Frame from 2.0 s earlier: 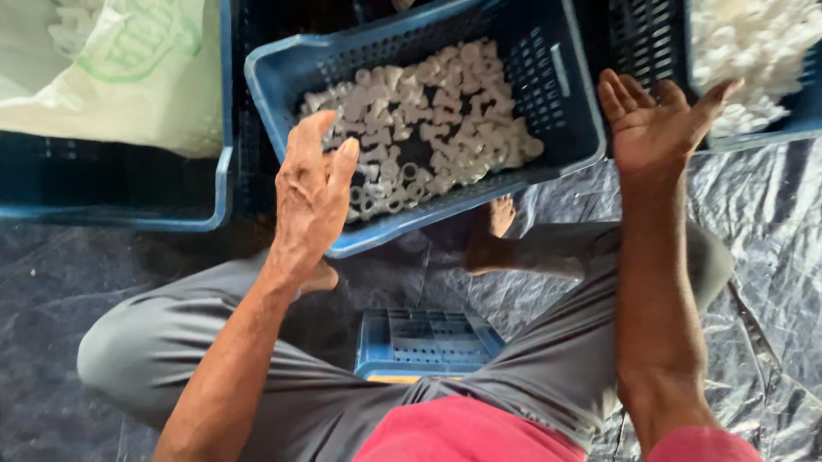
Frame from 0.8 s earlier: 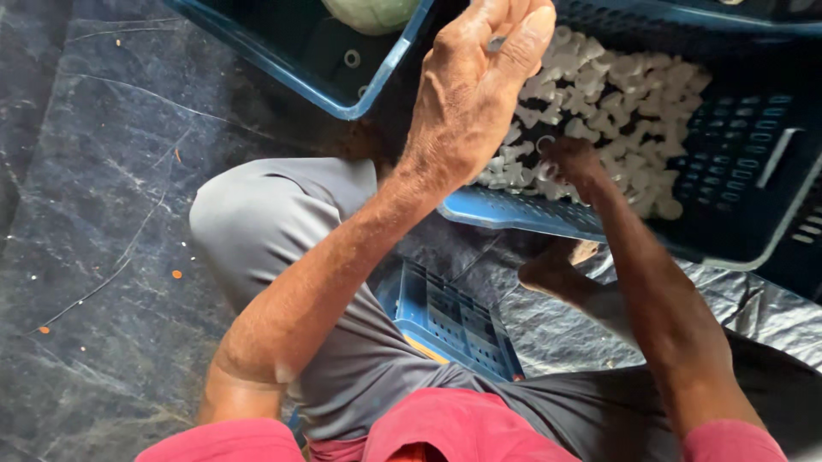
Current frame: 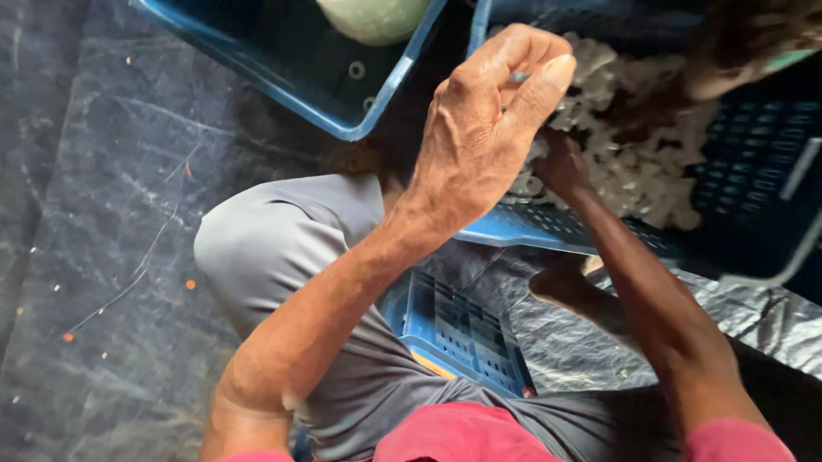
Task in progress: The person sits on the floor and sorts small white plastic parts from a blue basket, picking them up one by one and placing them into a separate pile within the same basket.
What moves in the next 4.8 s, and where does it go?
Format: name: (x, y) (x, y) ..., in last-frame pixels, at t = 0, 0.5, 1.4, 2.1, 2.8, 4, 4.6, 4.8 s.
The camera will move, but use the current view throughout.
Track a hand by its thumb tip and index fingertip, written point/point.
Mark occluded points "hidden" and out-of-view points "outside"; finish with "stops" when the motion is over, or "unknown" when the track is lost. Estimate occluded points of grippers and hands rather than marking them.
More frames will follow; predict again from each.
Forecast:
small white plastic fitting: hidden (608, 244) (601, 238) (591, 242) hidden hidden hidden hidden
small white plastic fitting: hidden hidden hidden hidden hidden hidden (594, 236) (627, 254)
left hand: (566, 67)/(563, 59) (632, 221)/(586, 218) (640, 204)/(588, 200) (634, 202)/(585, 197) (621, 169)/(615, 147) (517, 45)/(537, 47) (609, 224)/(615, 205) (641, 219)/(618, 216)
right hand: (525, 154)/(528, 116) (612, 267)/(623, 223) (667, 270)/(663, 246) (653, 256)/(631, 214) outside (468, 159)/(474, 133) (572, 236)/(588, 212) (622, 265)/(634, 232)

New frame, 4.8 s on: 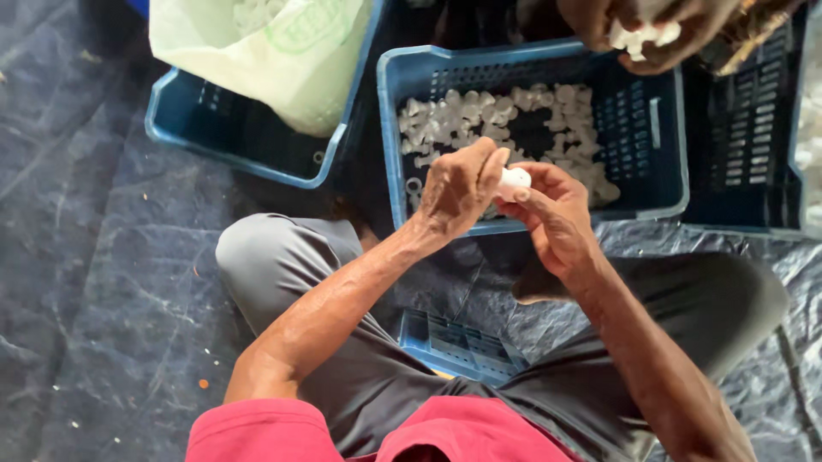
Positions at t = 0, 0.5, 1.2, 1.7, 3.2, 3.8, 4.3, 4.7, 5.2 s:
small white plastic fitting: (512, 184) (501, 174) (504, 174) (478, 189) (497, 183) (493, 173) (484, 168) (478, 163) (486, 184)
left hand: (504, 152)/(493, 158) (496, 128)/(484, 160) (504, 131)/(486, 158) (481, 153)/(480, 180) (513, 153)/(482, 164) (492, 131)/(471, 152) (473, 126)/(462, 151) (465, 120)/(460, 148) (484, 149)/(464, 169)
right hand: (513, 193)/(514, 170) (496, 197)/(509, 185) (517, 159)/(503, 177) (477, 205)/(486, 168) (509, 178)/(487, 177) (504, 166)/(479, 175) (487, 183)/(490, 161) (484, 191)/(492, 174) (498, 186)/(490, 172)

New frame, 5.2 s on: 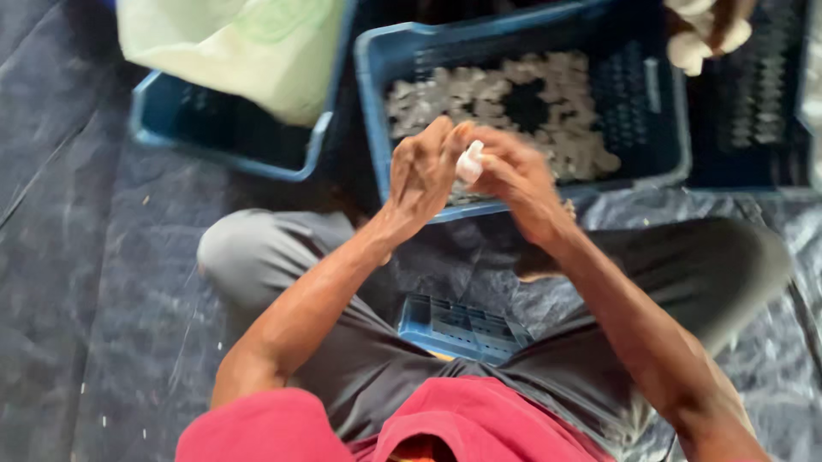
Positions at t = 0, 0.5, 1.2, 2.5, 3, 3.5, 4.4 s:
small white plastic fitting: hidden hidden hidden (487, 171) (459, 147) (488, 172) hidden
left hand: (464, 128)/(448, 149) (470, 124)/(461, 103) (382, 49)/(378, 50) (480, 116)/(472, 146) (458, 109)/(440, 129) (496, 158)/(484, 154) (422, 70)/(414, 66)
right hand: (481, 164)/(474, 150) outside/(799, 127) (524, 153)/(524, 129) (487, 191)/(493, 158) (554, 197)/(511, 198) (486, 172)/(476, 162) (508, 153)/(511, 132)

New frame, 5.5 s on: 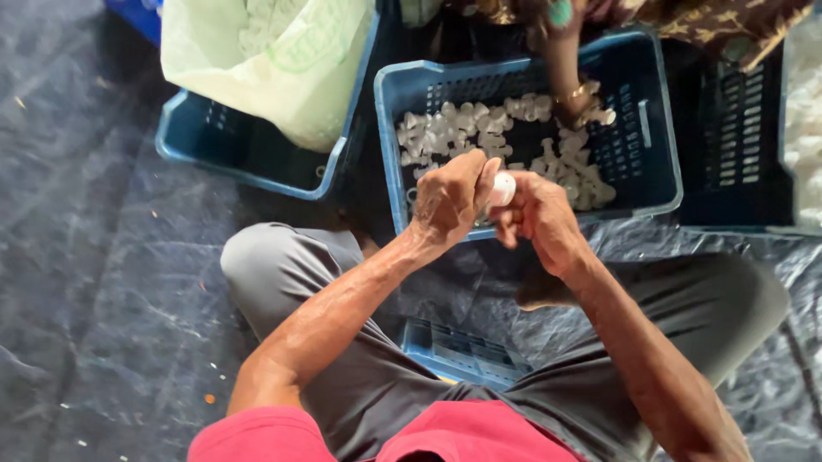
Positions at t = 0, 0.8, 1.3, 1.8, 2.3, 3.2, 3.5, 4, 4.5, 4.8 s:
small white plastic fitting: (501, 189) (471, 174) (507, 206) hidden hidden hidden hidden hidden hidden hidden
small white plastic fitting: hidden hidden hidden hidden hidden (505, 172) (506, 175) (498, 182) (467, 168) (491, 188)
left hand: (494, 162)/(476, 178) (462, 142)/(449, 163) (500, 179)/(488, 158) (487, 148)/(480, 142) (446, 98)/(442, 99) (515, 185)/(498, 164) (499, 182)/(497, 175) (491, 151)/(483, 168) (465, 138)/(448, 159) (489, 157)/(469, 172)
right hand: (515, 177)/(497, 186) (582, 189)/(531, 208) (521, 201)/(515, 203) (704, 166)/(681, 165) (542, 192)/(525, 178) (505, 192)/(496, 187) (525, 191)/(508, 185) (509, 198)/(506, 178) (593, 214)/(537, 229) (542, 184)/(501, 174)

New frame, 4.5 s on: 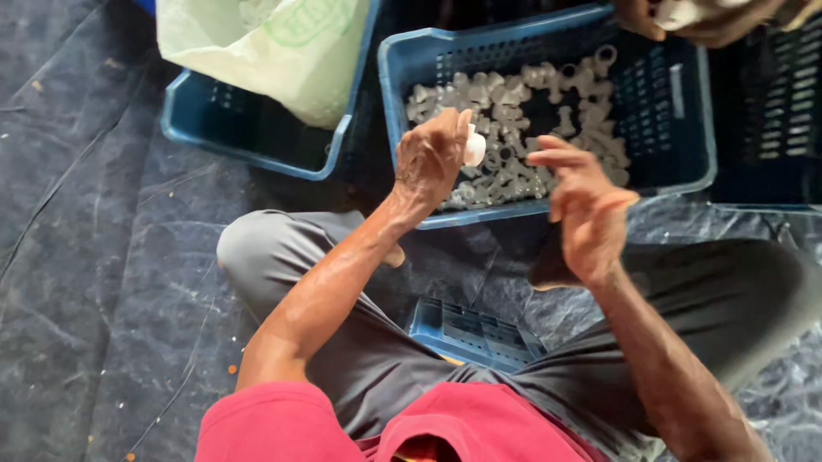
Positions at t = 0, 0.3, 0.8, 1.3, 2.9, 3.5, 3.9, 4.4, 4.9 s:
small white plastic fitting: (473, 148) (499, 169) (492, 162) (480, 160) hidden hidden hidden hidden hidden
small white plastic fitting: hidden hidden hidden hidden hidden hidden hidden (535, 165) (516, 176)
left hand: (471, 115)/(454, 138) (496, 136)/(476, 152) (493, 130)/(472, 146) (482, 129)/(464, 146) (482, 133)/(472, 104) (467, 97)/(453, 78) (446, 90)/(433, 75) (520, 167)/(507, 139) (510, 163)/(501, 163)
right hand: (605, 201)/(546, 214) (552, 165)/(510, 153) (554, 202)/(512, 197) (556, 204)/(512, 198) outside/(805, 148) (566, 172)/(562, 156) (554, 176)/(541, 164) (558, 144)/(547, 144) (531, 159)/(513, 175)

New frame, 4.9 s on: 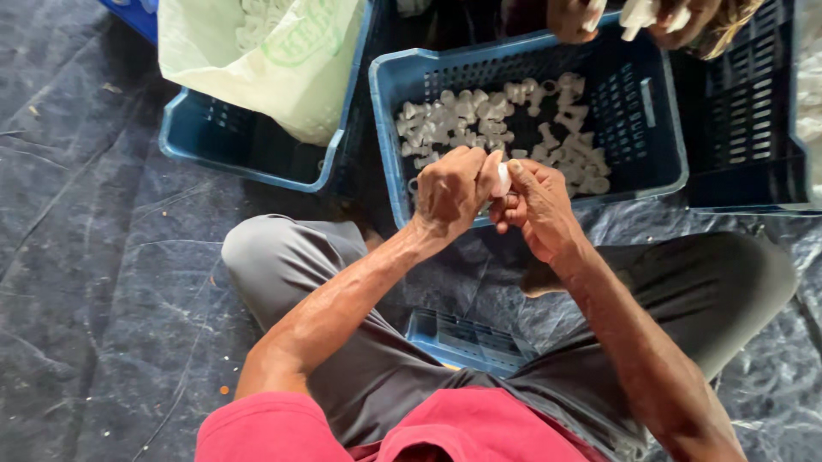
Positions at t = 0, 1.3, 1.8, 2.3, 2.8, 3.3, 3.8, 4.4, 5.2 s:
small white plastic fitting: (501, 178) (460, 163) (487, 190) hidden hidden hidden hidden hidden hidden
small white plastic fitting: hidden hidden hidden hidden hidden hidden (501, 159) (493, 175) (472, 169)
left hand: (495, 165)/(486, 166) (457, 138)/(443, 157) (479, 162)/(476, 132) (461, 126)/(456, 112) (405, 78)/(400, 77) (422, 96)/(416, 91) (511, 173)/(498, 160) (487, 183)/(469, 179) (463, 178)/(456, 169)
right hand: (514, 162)/(499, 178) (557, 181)/(511, 193) (513, 184)/(507, 190) (711, 133)/(678, 136) (511, 177)/(510, 160) (516, 160)/(521, 155) (506, 171)/(494, 170) (519, 185)/(509, 163) (501, 184)/(482, 157)

